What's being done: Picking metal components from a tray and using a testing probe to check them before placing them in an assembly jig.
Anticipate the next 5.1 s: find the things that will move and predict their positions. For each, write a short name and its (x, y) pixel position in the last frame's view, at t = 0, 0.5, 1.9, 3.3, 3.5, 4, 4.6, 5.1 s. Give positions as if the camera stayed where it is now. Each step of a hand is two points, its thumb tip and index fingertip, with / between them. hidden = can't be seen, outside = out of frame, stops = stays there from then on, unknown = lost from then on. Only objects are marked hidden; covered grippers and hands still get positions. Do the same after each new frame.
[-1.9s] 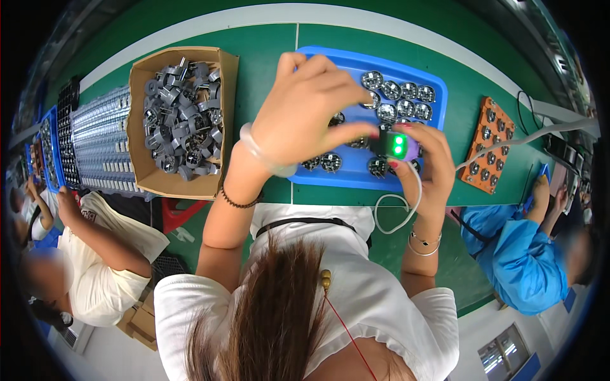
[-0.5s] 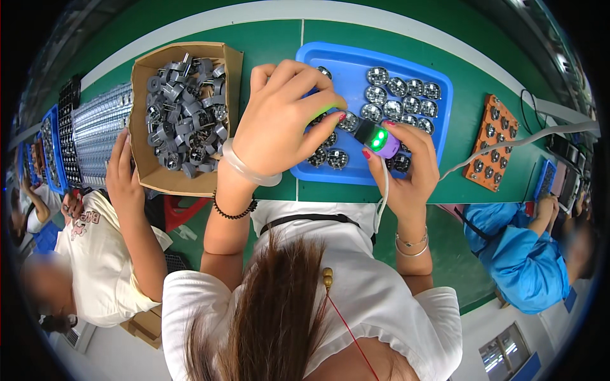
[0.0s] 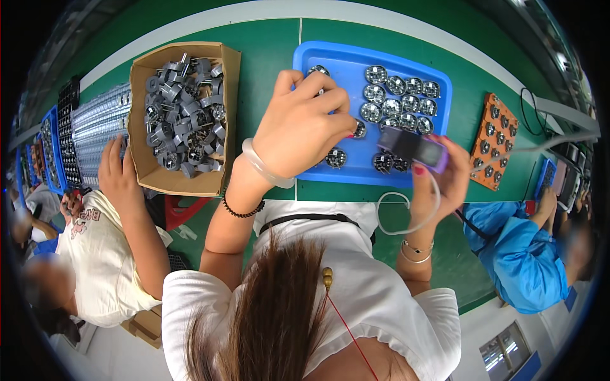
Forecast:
purple testing probe: (416, 149) (372, 169) (367, 147) (365, 96) (372, 106) (378, 116) (373, 128) (361, 116)
round metal component: (357, 129) (371, 113) stops
round metal component: (335, 158) (345, 157) (357, 160) stops
round metal component: hidden hidden (337, 138) hidden (369, 136) stops
round metal component: (318, 73) (318, 73) (318, 73) (326, 83) (333, 88) (343, 94) (346, 90) (339, 90)
left hand: (343, 135)/(348, 130) (337, 154)/(338, 136) (329, 160)/(335, 144) (316, 100)/(325, 82) (324, 101)/(329, 92) (337, 108)/(338, 102) (340, 104)/(346, 94) (316, 110)/(318, 80)
right hand: (404, 162)/(431, 136) (366, 182)/(375, 158) (363, 162)/(368, 132) (357, 111)/(376, 82) (363, 122)/(386, 92) (372, 133)/(393, 103) (368, 145)/(387, 113) (357, 133)/(371, 102)

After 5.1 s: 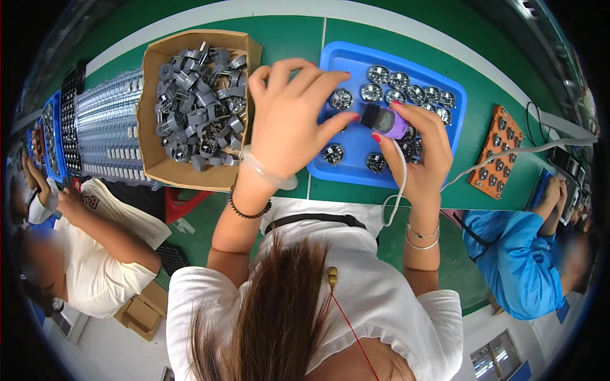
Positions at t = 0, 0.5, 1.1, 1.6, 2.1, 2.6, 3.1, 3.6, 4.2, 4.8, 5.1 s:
purple testing probe: (384, 120) (387, 120) (400, 149) (376, 146) (378, 138) (384, 171) (375, 162) (465, 183) (454, 155) (472, 207) (469, 194)
blue tray of components: (385, 116) (385, 116) (385, 116) (385, 116) (385, 116) (385, 116) (385, 116) (385, 116) (390, 85) outside outside
round metal component: (376, 162) (376, 162) (376, 162) (376, 162) (376, 162) (376, 162) (376, 162) (376, 162) (380, 132) hidden hidden
round metal component: (371, 92) (371, 92) (371, 92) (371, 92) (371, 92) (371, 92) (371, 92) (371, 92) (388, 48) hidden hidden
round metal component: (340, 99) (354, 109) (369, 113) (369, 114) (364, 110) (364, 110) (364, 110) (364, 110) (359, 66) hidden hidden
round metal component: (337, 126) (337, 126) hidden hidden (347, 130) (362, 131) (360, 130) (360, 130) (354, 89) hidden hidden
round metal component: (333, 153) (333, 153) (333, 153) (333, 153) (333, 153) (338, 154) (344, 154) (355, 150) (350, 114) hidden hidden
round metal component: hidden hidden hidden hidden hidden hidden hidden hidden (515, 132) (501, 127) (501, 121)
round metal component: hidden hidden hidden hidden hidden hidden hidden hidden (522, 183) (517, 188) (525, 165)
round metal component: hidden hidden hidden hidden hidden hidden hidden hidden (516, 197) (510, 202) (518, 178)
round metal component: hidden hidden hidden hidden hidden hidden hidden hidden (513, 173) (503, 174) (503, 166)
left hand: (338, 110)/(344, 80) (338, 116)/(355, 87) (352, 120)/(359, 117) (348, 118)/(356, 110) (336, 144)/(334, 129) (344, 141)/(354, 134) (331, 173)/(332, 159) (325, 151)/(325, 126) (295, 87)/(293, 68) outside outside
right hand: (378, 136)/(395, 107) (381, 136)/(398, 106) (397, 160)/(423, 132) (372, 162)/(383, 132) (376, 151)/(386, 120) (382, 184)/(394, 155) (373, 176)/(381, 145) (468, 181)/(478, 158) (442, 145)/(449, 128) (470, 185)/(488, 189) (463, 176)/(473, 182)

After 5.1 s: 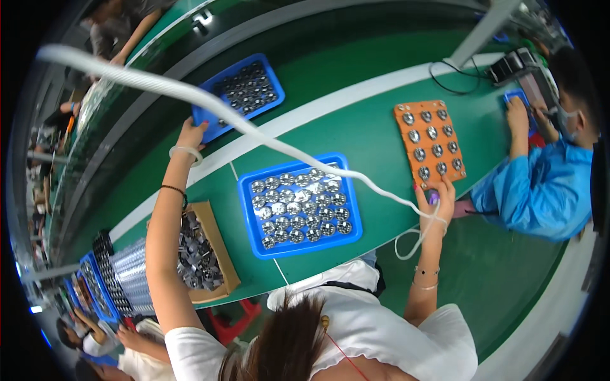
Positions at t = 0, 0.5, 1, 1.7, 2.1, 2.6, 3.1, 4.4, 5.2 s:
purple testing probe: (433, 197) (427, 199) (424, 191) (423, 207) (423, 209) (427, 204) (387, 176) (373, 196) (331, 173)
blue tray of components: (237, 97) (214, 114) stops
blue tray of components: (299, 206) (305, 212) (311, 204) (312, 211) (311, 217) (319, 230) (309, 232) (311, 238) (314, 237)
orange assembly jig: (430, 144) (430, 147) (430, 149) (434, 160) (433, 158) (411, 144) (326, 144) (298, 152) (298, 152)
round metal component: (408, 119) (408, 125) (408, 125) (413, 134) (413, 135) (388, 133) (301, 167) (288, 180) (291, 181)
round metal component: (447, 130) hidden hidden hidden hidden (430, 140) (326, 118) (293, 125) (293, 125)
round metal component: (452, 147) hidden hidden hidden hidden (442, 156) (347, 118) (316, 121) (316, 121)
round metal component: (441, 168) hidden hidden hidden hidden hidden (346, 141) (315, 141) (315, 141)
round metal component: (437, 150) hidden hidden hidden hidden (420, 153) (329, 142) (299, 146) (299, 146)
round metal component: (432, 132) hidden hidden hidden hidden (408, 136) (311, 141) (283, 151) (283, 151)
left hand: (206, 122)/(193, 118) (306, 180)/(310, 161) (295, 164)/(311, 150) (300, 173)/(321, 158) (300, 176)/(319, 161) (316, 193)/(331, 182) (289, 178)/(287, 162) (282, 189)/(281, 183) (284, 196)/(281, 187)
right hand: (416, 190)/(428, 186) (413, 192)/(429, 191) (414, 190)/(427, 188) (415, 198)/(430, 201) (417, 198)/(432, 201) (413, 200)/(429, 191) (376, 184)/(381, 166) (361, 200)/(351, 187) (326, 187)/(333, 155)

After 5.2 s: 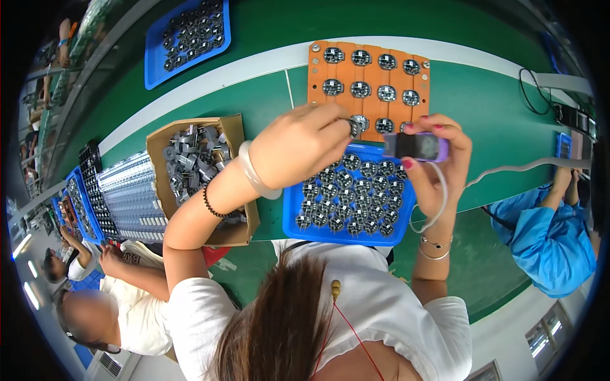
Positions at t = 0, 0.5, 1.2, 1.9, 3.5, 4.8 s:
purple testing probe: (417, 147) (395, 141) (411, 110) (414, 103) (419, 88) (455, 96)
round metal component: (355, 127) (354, 137) (329, 121) stops
left hand: (340, 143)/(340, 131) (347, 155)/(350, 141) (326, 97)/(332, 78) (327, 99)/(331, 70) (383, 83)/(409, 51) (390, 73)/(413, 49)
right hand: (403, 159)/(432, 129) (381, 160)/(409, 123) (402, 127)/(424, 94) (409, 118)/(434, 90) (409, 101)/(431, 76) (450, 104)/(470, 89)

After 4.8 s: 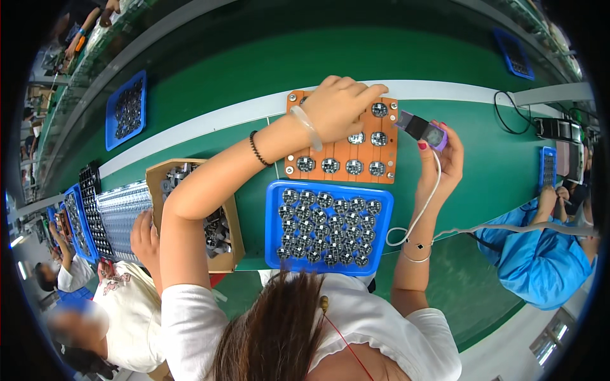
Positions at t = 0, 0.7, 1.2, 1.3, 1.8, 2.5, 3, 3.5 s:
purple testing probe: (425, 131) (422, 130) (424, 149) (414, 149) (440, 154) (405, 159) (406, 163) (384, 160)
round metal component: (379, 110) (395, 117) (379, 110) stops
round metal component: (378, 138) (378, 138) (392, 142) (394, 143) (382, 141) stops
round metal component: (356, 137) hidden hidden hidden hidden (374, 145) (356, 137) hidden
left hand: (363, 114)/(384, 89) (388, 126)/(410, 96) (380, 145)/(389, 130) (382, 146)/(389, 130) (375, 150)/(385, 127) (372, 157)/(382, 125) (329, 138)/(341, 122) (344, 156)/(356, 129)
right hand: (420, 140)/(441, 123) (415, 139)/(433, 118) (419, 158)/(435, 139) (409, 159)/(423, 138) (437, 162)/(456, 146) (400, 171)/(422, 149) (399, 174)/(421, 151) (374, 173)/(394, 149)

